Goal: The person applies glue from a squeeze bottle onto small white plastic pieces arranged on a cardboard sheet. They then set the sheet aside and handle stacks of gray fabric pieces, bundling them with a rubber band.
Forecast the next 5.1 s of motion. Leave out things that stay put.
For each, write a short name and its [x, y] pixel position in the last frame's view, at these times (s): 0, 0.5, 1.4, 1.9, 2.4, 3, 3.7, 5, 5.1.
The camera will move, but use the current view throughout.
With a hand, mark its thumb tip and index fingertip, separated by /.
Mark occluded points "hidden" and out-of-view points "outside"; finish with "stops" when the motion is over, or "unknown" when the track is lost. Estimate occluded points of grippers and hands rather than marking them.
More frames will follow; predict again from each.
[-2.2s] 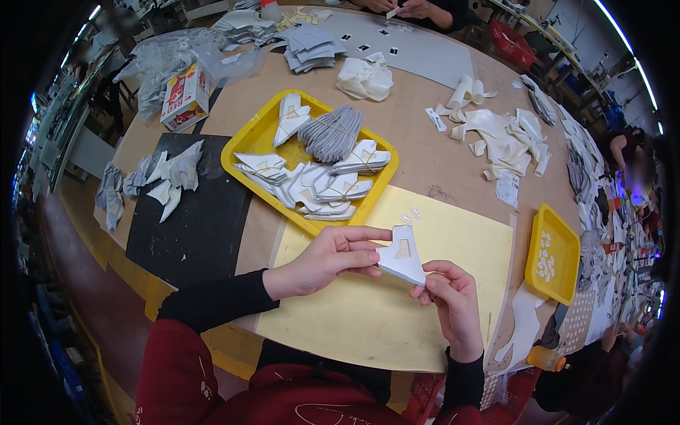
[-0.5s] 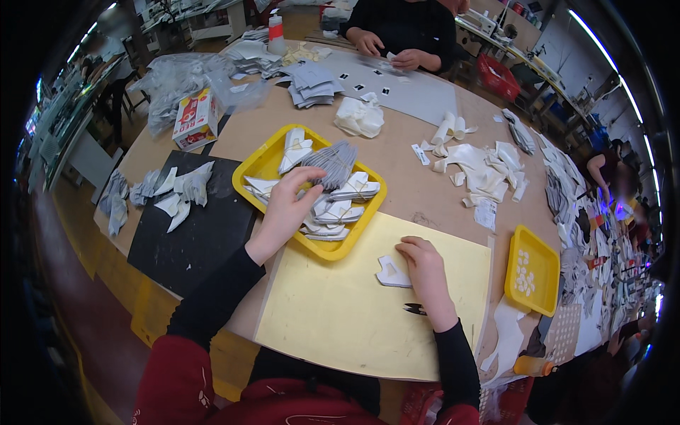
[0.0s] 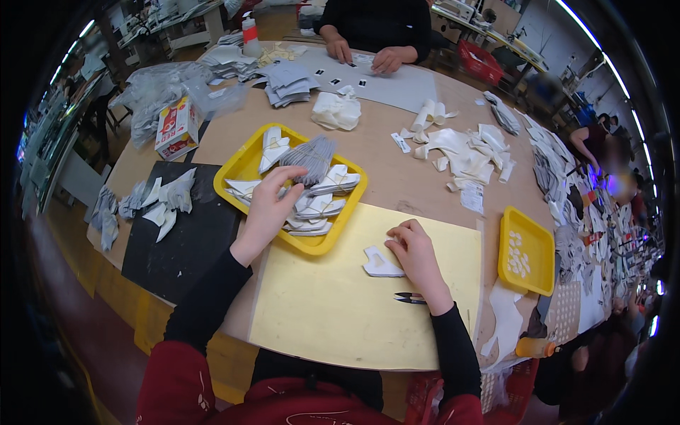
thin stack of white notched fabric pieces: [380, 265] [380, 265] [380, 265] [380, 265] [381, 266] [395, 255] hidden [396, 257] [396, 257]
thick fanned bundle of gray fabric pieces: [309, 159] [309, 159] [309, 159] [309, 159] [302, 170] [309, 188] [379, 266] [336, 303] [336, 303]
bundle of gray and white fabric pieces: [273, 149] [273, 149] [273, 149] [273, 149] [273, 149] [273, 149] [273, 149] [312, 163] [321, 170]
few small white plastic pieces: hidden hidden [539, 254] [517, 236] hidden hidden hidden hidden hidden
left hand: [301, 188]/[304, 174] [294, 188]/[298, 173] [294, 189]/[298, 177] [290, 185]/[289, 158] [299, 193]/[283, 162] [317, 204]/[313, 171] [366, 270]/[376, 254] [317, 173]/[312, 152] [325, 175]/[324, 156]
right hand: [391, 244]/[394, 236] [389, 245]/[390, 239] [564, 259]/[550, 243] [514, 246]/[522, 235] [398, 281]/[394, 266] [413, 268]/[412, 250] [384, 297]/[396, 254] [369, 309]/[365, 288] [376, 302]/[375, 281]

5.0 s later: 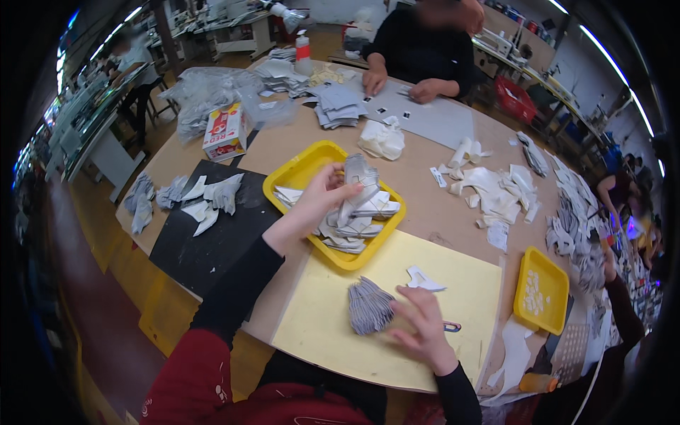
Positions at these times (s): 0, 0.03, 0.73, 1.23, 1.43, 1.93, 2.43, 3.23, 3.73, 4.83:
large yellow plastic tray: [334, 204] [334, 204] [334, 204] [334, 204] [334, 204] [334, 204] [330, 207] [324, 206] [318, 232] [396, 195]
bundle of gray and white fabric pieces: [358, 184] [366, 191] [400, 309] [419, 329] [405, 330] [480, 293] stops
banded bundle of gray and white fabric pieces: [380, 206] [380, 206] [380, 206] [380, 206] [380, 206] [380, 206] [374, 203] [361, 264] stops
pile of gray fabric pieces with cream patches: [343, 228] [343, 228] [343, 228] [343, 228] [343, 228] [343, 228] [337, 232] [310, 246] [306, 262] [306, 262]
left hand: [362, 193]/[358, 173] [371, 196]/[369, 178] [404, 318]/[412, 307] [427, 334]/[431, 331] [415, 333]/[414, 314] [326, 194]/[320, 174] [293, 172]/[287, 160] [254, 226]/[238, 217] [239, 229]/[231, 209] [346, 179]/[340, 170]
right hand: [391, 325]/[392, 304] [399, 319]/[403, 299] [418, 317]/[420, 313] [434, 334]/[435, 327] [421, 341]/[422, 324] [475, 292]/[492, 277] [471, 292]/[490, 274] unknown

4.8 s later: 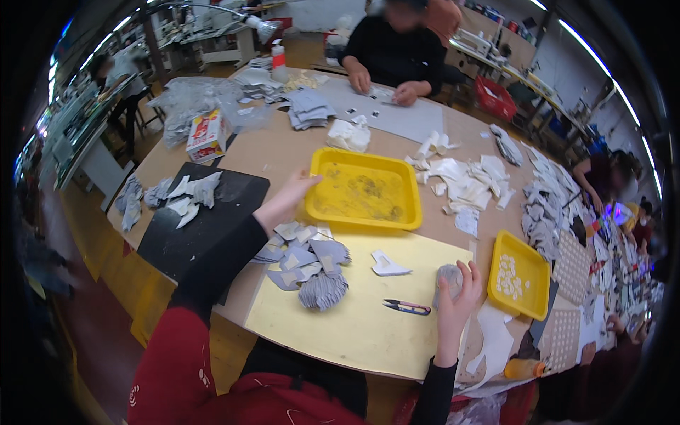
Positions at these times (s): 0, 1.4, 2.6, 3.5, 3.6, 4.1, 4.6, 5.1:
bundle of gray and white fabric pieces: [448, 283] [382, 267] [372, 262] [326, 237] [326, 237] [353, 263] [379, 277] [369, 258]
rubber band: hidden hidden [373, 298] [355, 297] [356, 294] [408, 287] hidden hidden
left hand: [316, 178]/[312, 170] [375, 285]/[379, 250] [376, 273]/[383, 240] [317, 216]/[344, 214] [318, 218]/[348, 217] [352, 244]/[385, 257] [385, 273]/[389, 254] [368, 245]/[376, 240]
right hand: [445, 282]/[460, 266] [380, 288]/[386, 284] [367, 327]/[362, 318] [373, 359]/[371, 359] [367, 344]/[364, 342] [400, 290]/[404, 280] [391, 291]/[398, 270] [366, 317]/[373, 313]

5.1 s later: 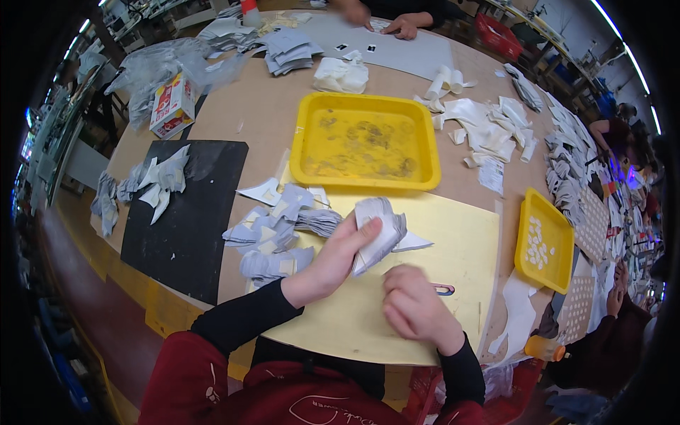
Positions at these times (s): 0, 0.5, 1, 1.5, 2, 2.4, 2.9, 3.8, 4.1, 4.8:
bundle of gray and white fabric pieces: [377, 232] [353, 223] [384, 257] stops
left hand: [376, 218]/[384, 206] [331, 196]/[370, 186] [368, 226]/[400, 231] [364, 227]/[397, 231] [359, 229]/[392, 232] [360, 229]/[393, 231] [364, 230]/[395, 231] stops
right hand: [378, 308]/[387, 303] [401, 282]/[400, 241] [409, 267]/[416, 238] [410, 268]/[424, 234] [412, 274]/[428, 248] [413, 270]/[408, 256] [405, 275]/[415, 262] [397, 277]/[407, 260] [391, 279]/[398, 262] [398, 275]/[406, 261]

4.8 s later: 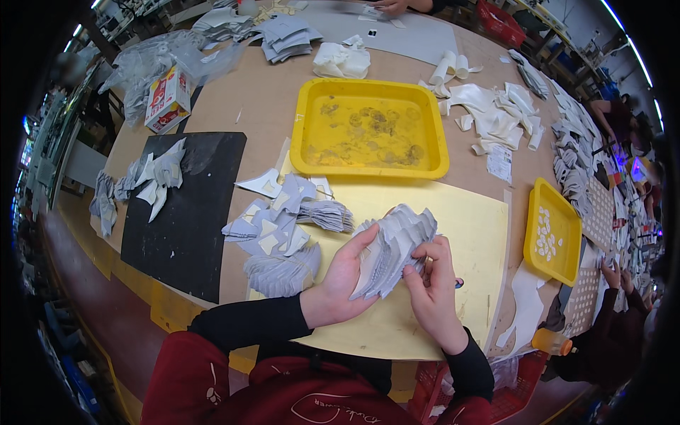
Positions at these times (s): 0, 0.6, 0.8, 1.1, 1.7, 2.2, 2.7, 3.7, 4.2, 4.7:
bundle of gray and white fabric pieces: [392, 249] [394, 249] [395, 250] [395, 250] [397, 250] [417, 308] [417, 290] [425, 267] [420, 331] [418, 314]
rubber band: hidden hidden hidden hidden hidden hidden [472, 328] [443, 315] [463, 345] hidden
left hand: [372, 225]/[406, 223] [376, 237]/[405, 229] [376, 237]/[405, 230] [374, 238]/[406, 230] [403, 256]/[408, 215] [401, 314]/[429, 271] [410, 308]/[425, 273] [426, 297]/[430, 272] [408, 348]/[413, 335] [412, 331]/[404, 324]
right hand: [405, 268]/[414, 254] [396, 275]/[402, 261] [394, 275]/[403, 259] [392, 278]/[403, 261] [408, 274]/[431, 235] [394, 318]/[443, 286] [477, 327]/[496, 318] [456, 368]/[458, 353] [473, 336]/[450, 274] [415, 369]/[419, 364]

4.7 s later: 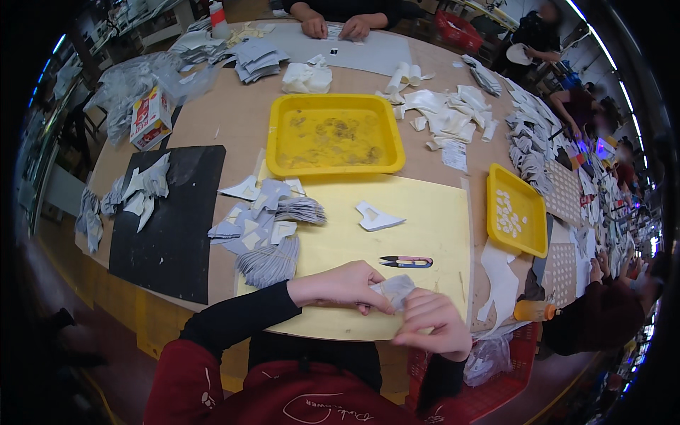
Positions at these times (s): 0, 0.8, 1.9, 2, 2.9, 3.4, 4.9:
bundle of gray and white fabric pieces: [394, 291] [391, 311] [332, 121] [326, 119] [300, 104] stops
banded bundle of gray and white fabric pieces: [300, 209] [300, 209] [300, 209] [300, 209] [300, 209] [379, 236] [353, 259]
small bundle of gray and white fabric pieces: [270, 197] [270, 197] [270, 197] [270, 197] [270, 197] [270, 197] [291, 187]
left hand: [392, 310]/[384, 307] [381, 329]/[382, 320] [394, 243]/[411, 248] [397, 245]/[412, 251] [409, 268]/[416, 268] [386, 241]/[409, 250] [290, 190]/[304, 167]
right hand: [400, 340]/[404, 337] [424, 303]/[400, 272] [346, 107]/[342, 105] [338, 105]/[336, 104] [309, 207]/[301, 185] [393, 238]/[386, 206] [373, 227]/[369, 209]

